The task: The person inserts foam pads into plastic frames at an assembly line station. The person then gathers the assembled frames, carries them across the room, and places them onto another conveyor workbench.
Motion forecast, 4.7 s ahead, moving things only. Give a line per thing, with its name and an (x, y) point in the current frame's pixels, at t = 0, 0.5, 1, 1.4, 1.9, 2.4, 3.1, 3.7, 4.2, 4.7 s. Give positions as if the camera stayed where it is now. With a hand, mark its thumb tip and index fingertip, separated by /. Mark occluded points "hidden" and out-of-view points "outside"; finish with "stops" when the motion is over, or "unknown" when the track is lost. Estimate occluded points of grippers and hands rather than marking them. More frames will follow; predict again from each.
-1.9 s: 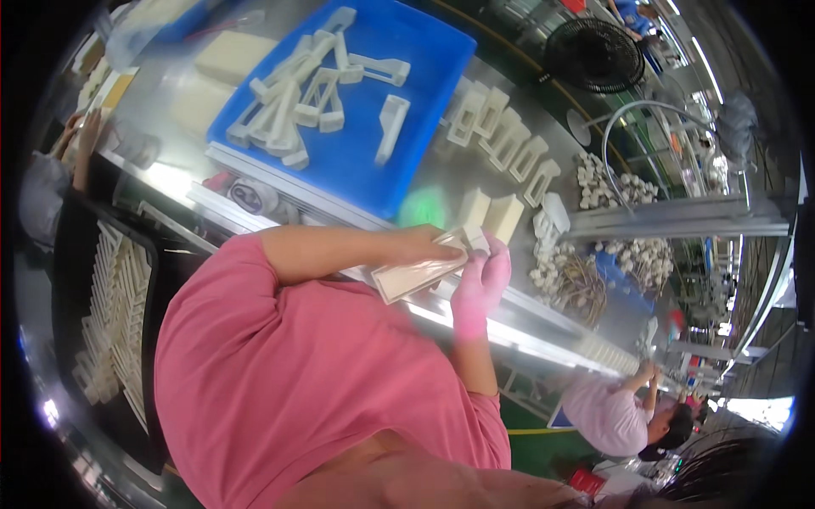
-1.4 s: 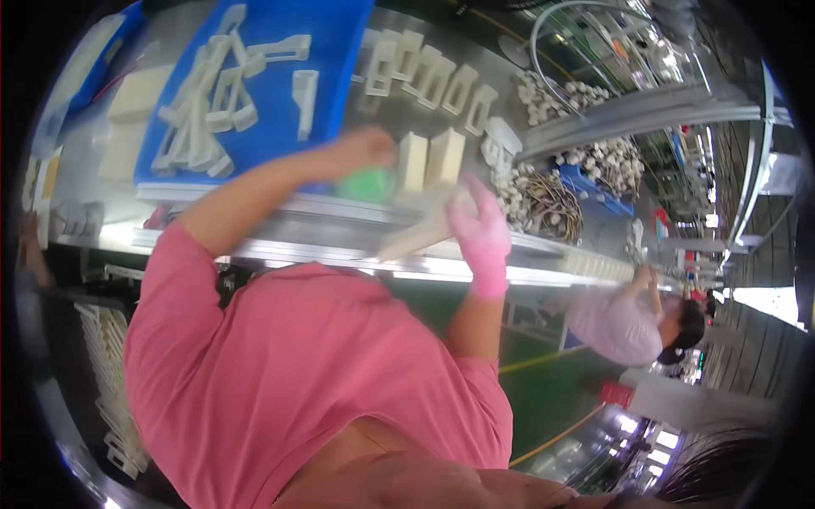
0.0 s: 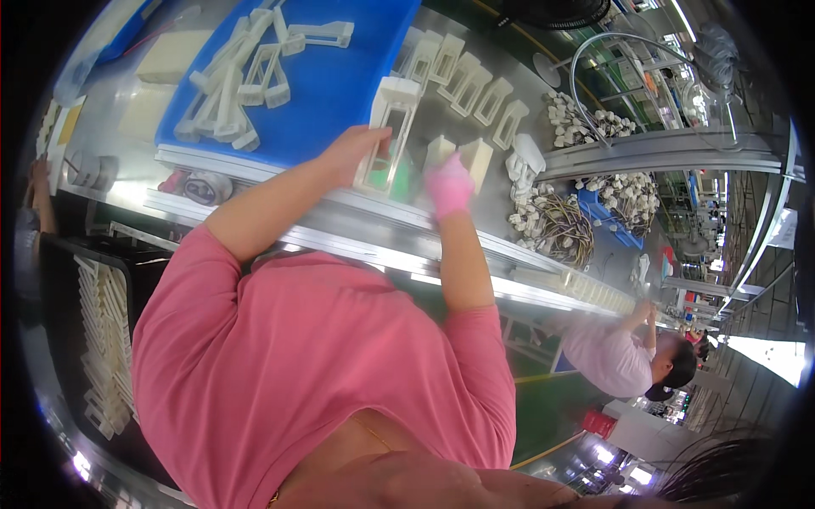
white plastic frame: (387, 135) (392, 141) (399, 139) (398, 140) (396, 140) (384, 138) (362, 129) (367, 133) (369, 143) (396, 185)
cream foam pad: (441, 159) (447, 153) (403, 151) (399, 151) (395, 149) (383, 147) (365, 140) (371, 143) (374, 155) (385, 194)
left hand: (389, 131)/(392, 138) (393, 139)/(393, 138) (392, 127)/(398, 124) (386, 125)/(396, 125) (383, 121)/(391, 120) (391, 127)/(401, 142) (376, 121)/(381, 139) (384, 126)/(387, 137) (389, 140)/(393, 146) (401, 195)/(407, 188)
right hand: (432, 168)/(462, 152) (456, 158)/(446, 157) (400, 163)/(406, 165) (397, 165)/(403, 167) (394, 165)/(402, 160) (380, 170)/(382, 169) (372, 167)/(373, 162) (371, 166)/(369, 160) (382, 167)/(381, 162) (450, 158)/(444, 148)

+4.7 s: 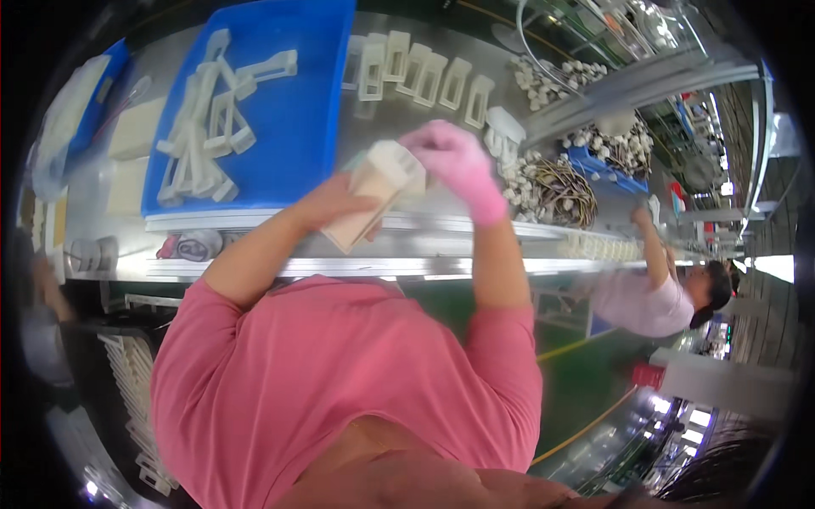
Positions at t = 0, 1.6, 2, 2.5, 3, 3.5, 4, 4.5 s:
white plastic frame: (374, 193) (376, 232) (382, 227) (378, 228) (514, 233) (546, 234) stops
cream foam pad: (363, 206) (367, 237) (373, 233) (370, 234) hidden hidden hidden hidden
left hand: (377, 203)/(384, 194) (379, 246)/(399, 232) (400, 233)/(408, 214) (399, 221)/(401, 216) (375, 193)/(380, 186) (371, 196)/(375, 195) (366, 192)/(372, 191) (366, 184)/(372, 182)
right hand: (415, 155)/(407, 145) (430, 210)/(418, 198) (412, 225)/(419, 185) (409, 208)/(416, 182) (515, 216)/(534, 216) (537, 235)/(556, 223) (417, 304)/(422, 288) (395, 304)/(395, 295)

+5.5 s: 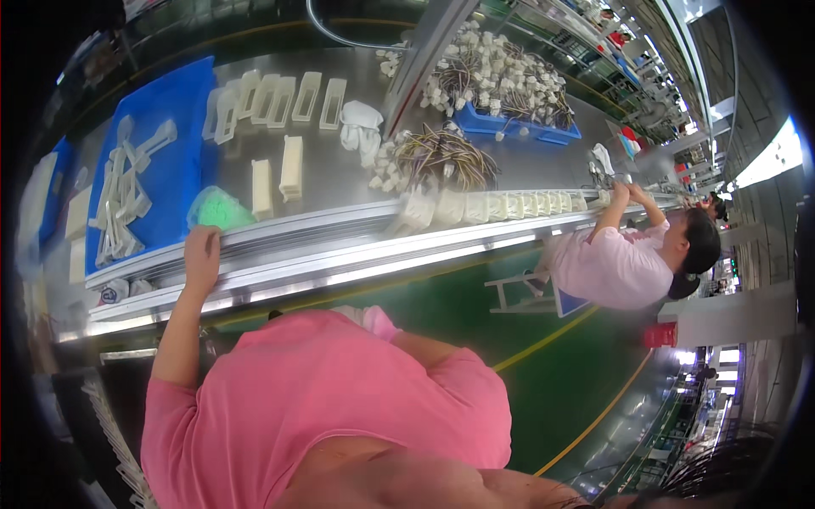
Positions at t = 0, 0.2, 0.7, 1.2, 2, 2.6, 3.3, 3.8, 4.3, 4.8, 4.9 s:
smartphone: hidden hidden hidden (434, 356) (404, 305) (399, 306) (391, 333) (380, 331) (382, 338) hidden hidden
left hand: (213, 237)/(214, 231) (214, 235)/(214, 230) (212, 233)/(213, 230) (207, 234)/(207, 230) (204, 230)/(204, 225) (204, 230)/(202, 225) (205, 228)/(206, 225) (205, 229)/(206, 224) (414, 213)/(412, 227) (447, 232)/(445, 222) (426, 242)/(429, 224)
right hand: (356, 346)/(360, 343) (370, 328)/(374, 327) (394, 348)/(393, 342) (431, 354)/(428, 352) (411, 326)/(418, 294) (408, 327)/(412, 296) (394, 351)/(380, 336) (392, 354)/(369, 335) (390, 363)/(375, 337) (394, 373)/(393, 363) (398, 366)/(396, 363)

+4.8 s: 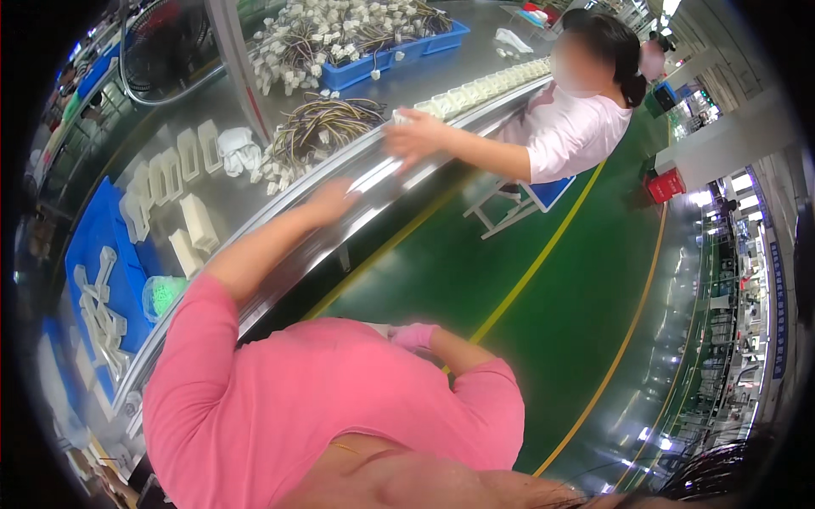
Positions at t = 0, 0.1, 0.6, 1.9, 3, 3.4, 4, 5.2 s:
white plastic frame: hidden hidden hidden hidden (107, 323) (107, 323) (122, 314) (116, 322)
cream foam pad: hidden hidden hidden hidden (202, 212) (204, 211) (149, 266) (139, 311)
left hand: (355, 193)/(352, 185) (337, 215)/(334, 197) (253, 284)/(246, 265) (137, 339)/(137, 344) (111, 304)/(113, 294) (112, 302)/(127, 281) (131, 299)/(140, 284) (123, 301)/(135, 288)
right hand: (391, 350)/(389, 339) (391, 341)/(392, 338) (371, 316)/(379, 314) (191, 285)/(202, 282) (202, 219)/(212, 197) (204, 217)/(213, 197) (146, 263)/(154, 265) (130, 294)/(127, 283)

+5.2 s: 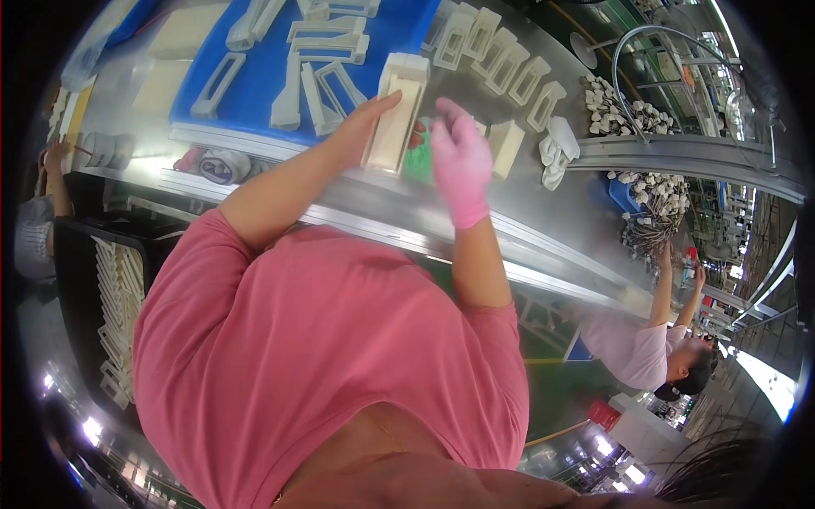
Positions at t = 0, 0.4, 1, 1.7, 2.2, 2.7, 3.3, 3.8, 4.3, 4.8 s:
white plastic frame: (395, 115) (393, 113) (417, 151) (389, 197) (395, 194) (465, 218) (548, 257) stops
cream foam pad: (393, 123) (393, 121) (398, 157) (388, 198) (406, 192) (454, 220) hidden hidden hidden hidden
white plastic frame: (343, 93) (343, 93) (343, 93) (343, 93) (343, 93) (343, 93) (355, 72) (405, 106) (415, 122) (419, 110)
cream foam pad: hidden hidden hidden hidden hidden hidden hidden (505, 143) (436, 144) (420, 129)
left hand: (400, 94)/(418, 101) (404, 100)/(414, 112) (413, 146)/(423, 148) (412, 204)/(419, 202) (442, 191)/(446, 178) (414, 151)/(427, 145) (344, 68)/(356, 58) (408, 97)/(411, 105) (414, 110)/(416, 115) (403, 102)/(413, 97)
right hand: (437, 121)/(442, 104) (417, 149)/(415, 147) (437, 150)/(435, 147) (462, 182)/(470, 177) (447, 185)/(465, 152) (497, 202)/(520, 168) (526, 192)/(542, 186) (500, 152)/(524, 147) (446, 143)/(440, 148) (416, 142)/(426, 143)

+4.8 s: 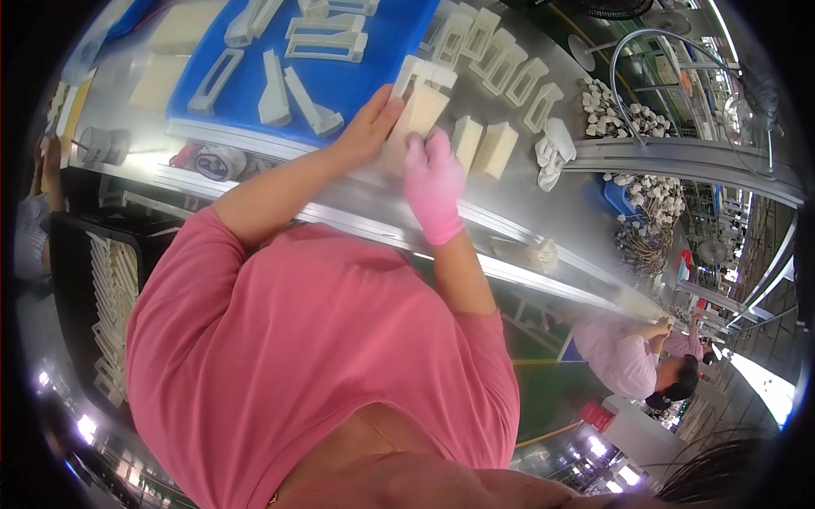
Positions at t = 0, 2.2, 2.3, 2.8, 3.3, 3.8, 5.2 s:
white plastic frame: (414, 108) (405, 189) (400, 195) (403, 180) (398, 178) (418, 175) (503, 247)
cream foam pad: (415, 127) (395, 191) (391, 197) (391, 184) (388, 183) (404, 180) hidden
white plastic frame: (311, 102) (311, 102) (311, 102) (311, 102) (311, 102) (311, 102) (331, 74)
left hand: (398, 100)/(408, 95) (401, 201)/(413, 191) (397, 207)/(410, 198) (412, 191)/(416, 182) (410, 194)/(416, 172) (435, 187)/(438, 172) (343, 72)/(346, 46)
right hand: (410, 139)/(421, 141) (463, 170)/(466, 163) (460, 180)/(466, 173) (439, 179)/(458, 150) (431, 176)/(455, 151) (455, 173)/(478, 136) (512, 196)/(529, 184)

